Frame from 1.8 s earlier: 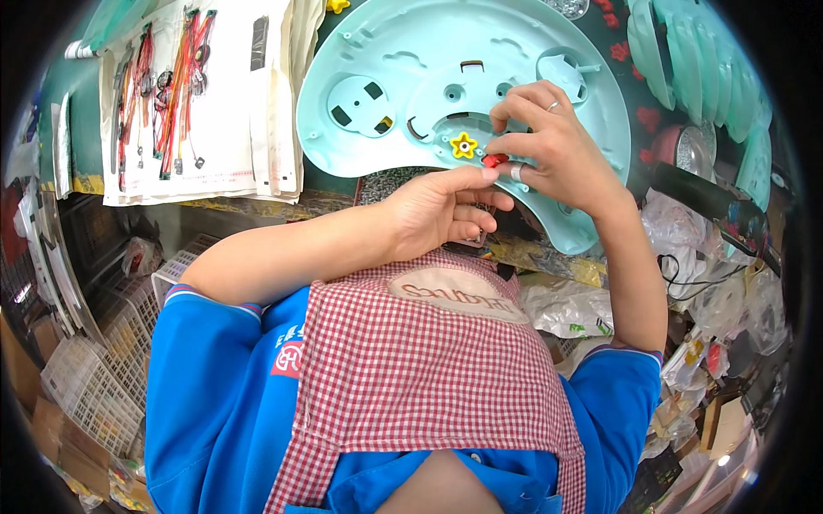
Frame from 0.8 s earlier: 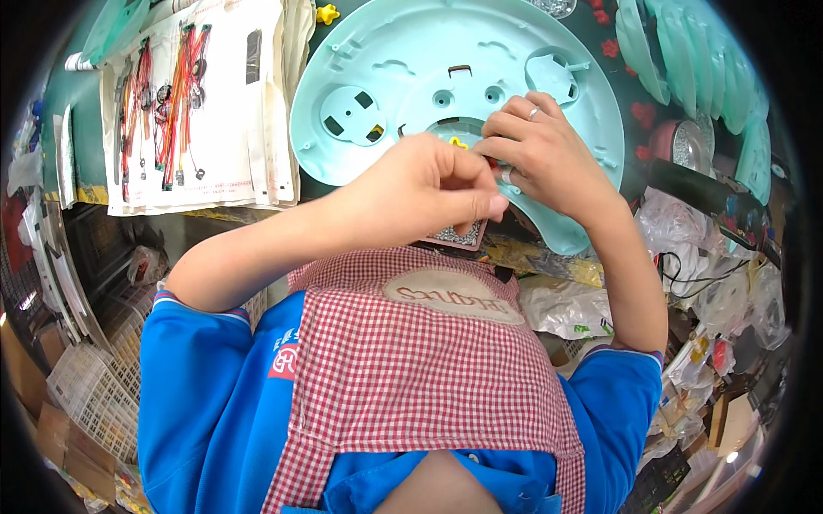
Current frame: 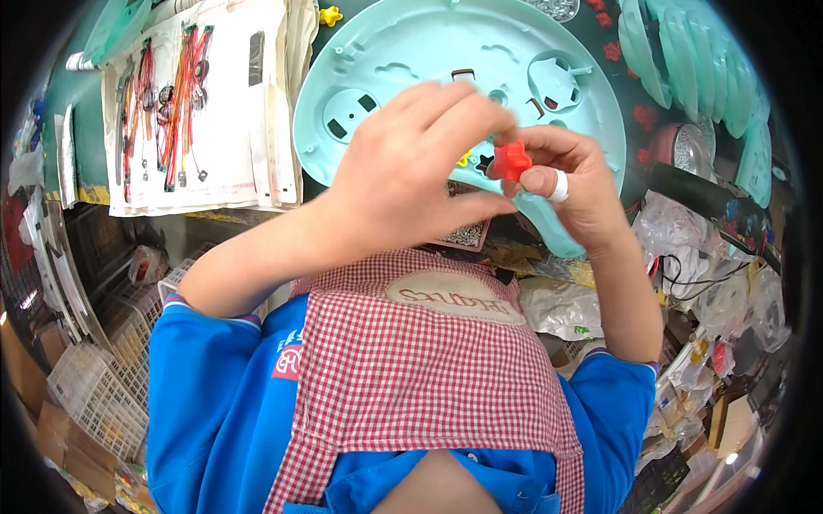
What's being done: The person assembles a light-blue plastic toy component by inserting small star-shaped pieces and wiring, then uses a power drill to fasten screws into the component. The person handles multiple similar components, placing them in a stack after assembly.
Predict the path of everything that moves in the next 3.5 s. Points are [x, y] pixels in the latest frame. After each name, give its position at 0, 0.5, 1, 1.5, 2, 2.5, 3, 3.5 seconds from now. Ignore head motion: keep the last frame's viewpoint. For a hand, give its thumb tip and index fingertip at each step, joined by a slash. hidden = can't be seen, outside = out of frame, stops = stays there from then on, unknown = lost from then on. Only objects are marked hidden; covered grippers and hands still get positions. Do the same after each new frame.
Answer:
red plastic star piece: [511, 161] [531, 197] [499, 131] [526, 143] [488, 165] stops
left hand: [505, 188]/[515, 155] [506, 163]/[554, 157] [493, 152]/[487, 132] [380, 65]/[387, 56] [405, 90]/[406, 85] [470, 163]/[461, 152] [418, 139]/[436, 126] [143, 122]/[149, 115]
right hand: [519, 178]/[498, 135] [568, 144]/[523, 134] [552, 149]/[536, 116] [523, 146]/[512, 116] [496, 164]/[497, 155] [498, 166]/[499, 138] [447, 136]/[451, 117] [510, 127]/[509, 115]

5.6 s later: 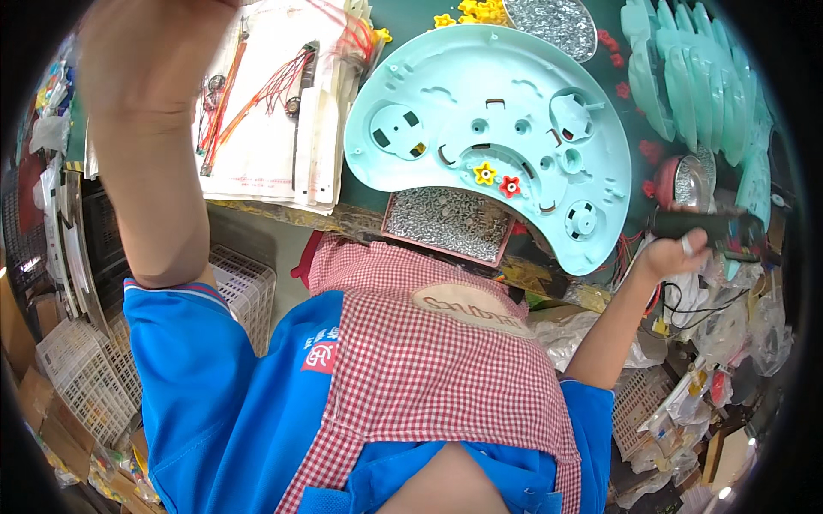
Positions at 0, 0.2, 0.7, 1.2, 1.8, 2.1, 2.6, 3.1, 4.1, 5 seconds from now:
wire harness with orange circuit board and small speaker: [315, 15] [398, 81] [396, 118] [403, 124] [430, 122] [422, 118] [420, 121] [430, 130] [442, 101] [437, 101]
black power drill: [707, 231] [705, 321] [565, 276] [601, 279] [655, 256] [642, 249] [587, 275] [614, 275] [602, 185] [542, 132]
right hand: [705, 245]/[710, 221] [708, 354]/[722, 260] [544, 314]/[578, 201] [638, 381]/[671, 215] [669, 342]/[694, 196] [631, 323]/[653, 177] [574, 350]/[606, 210] [649, 380]/[677, 223] [607, 289]/[620, 126] [577, 256]/[571, 84]

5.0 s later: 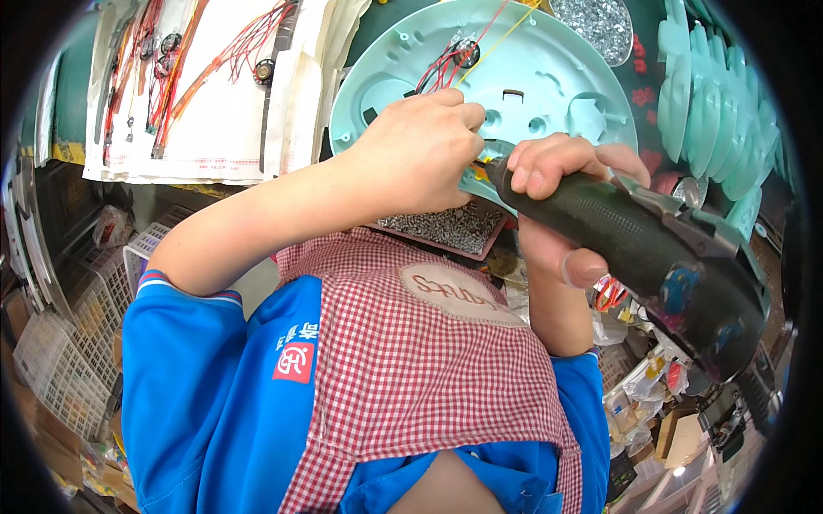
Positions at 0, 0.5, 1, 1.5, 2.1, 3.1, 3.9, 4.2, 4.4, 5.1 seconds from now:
wire harness with orange circuit board and small speaker: [440, 77] [447, 146] [495, 146] [519, 164] [540, 182] [529, 192] [517, 185] [529, 195] [535, 201] [542, 182]
black power drill: [633, 244] [733, 124] [736, 186] [710, 286] [695, 295] [698, 293] [701, 280] stops
left hand: [456, 186]/[468, 152] [440, 70]/[451, 53] [504, 110]/[515, 94] [556, 166]/[574, 151] [568, 167]/[576, 156] [578, 183]/[588, 172] [566, 169]/[573, 163] [571, 176]/[600, 167] [579, 184]/[607, 175] [559, 152]/[582, 152]
right hand: [595, 317]/[621, 111] [729, 115]/[713, 57] [756, 245]/[769, 160] [696, 366]/[751, 266] [672, 353]/[719, 253] [680, 366]/[731, 265] [685, 299]/[697, 196] [689, 356]/[735, 236] [681, 368]/[739, 249] [682, 358]/[733, 232]

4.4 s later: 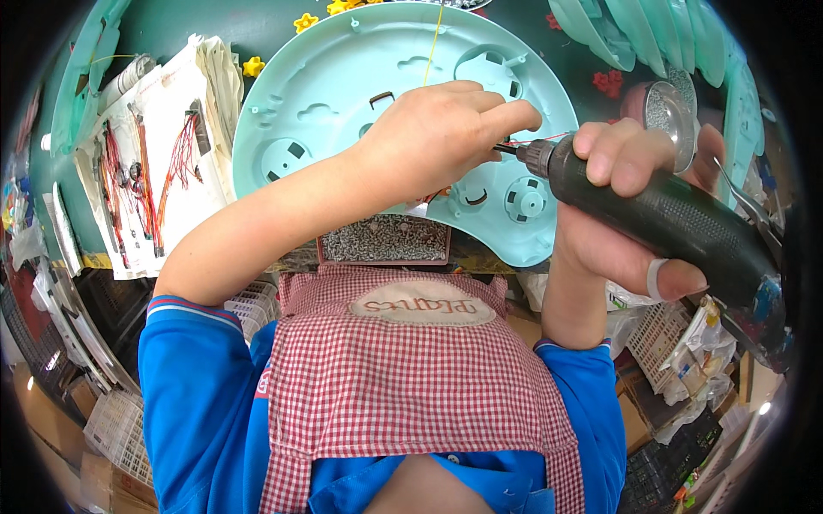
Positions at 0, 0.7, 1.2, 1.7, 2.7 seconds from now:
wire harness with orange circuit board and small speaker: [435, 194] [453, 167] [447, 164] [438, 165] [427, 148]
black power drill: [662, 218] [659, 212] [637, 188] [706, 234] [674, 163]
left hand: [497, 149]/[518, 124] [464, 126]/[489, 112] [438, 125]/[462, 119] [422, 139]/[429, 127] [375, 160]/[364, 156]
right hand: [683, 343]/[715, 130] [680, 330]/[702, 109] [618, 252]/[593, 70] [713, 237]/[716, 188] [464, 107]/[446, 95]

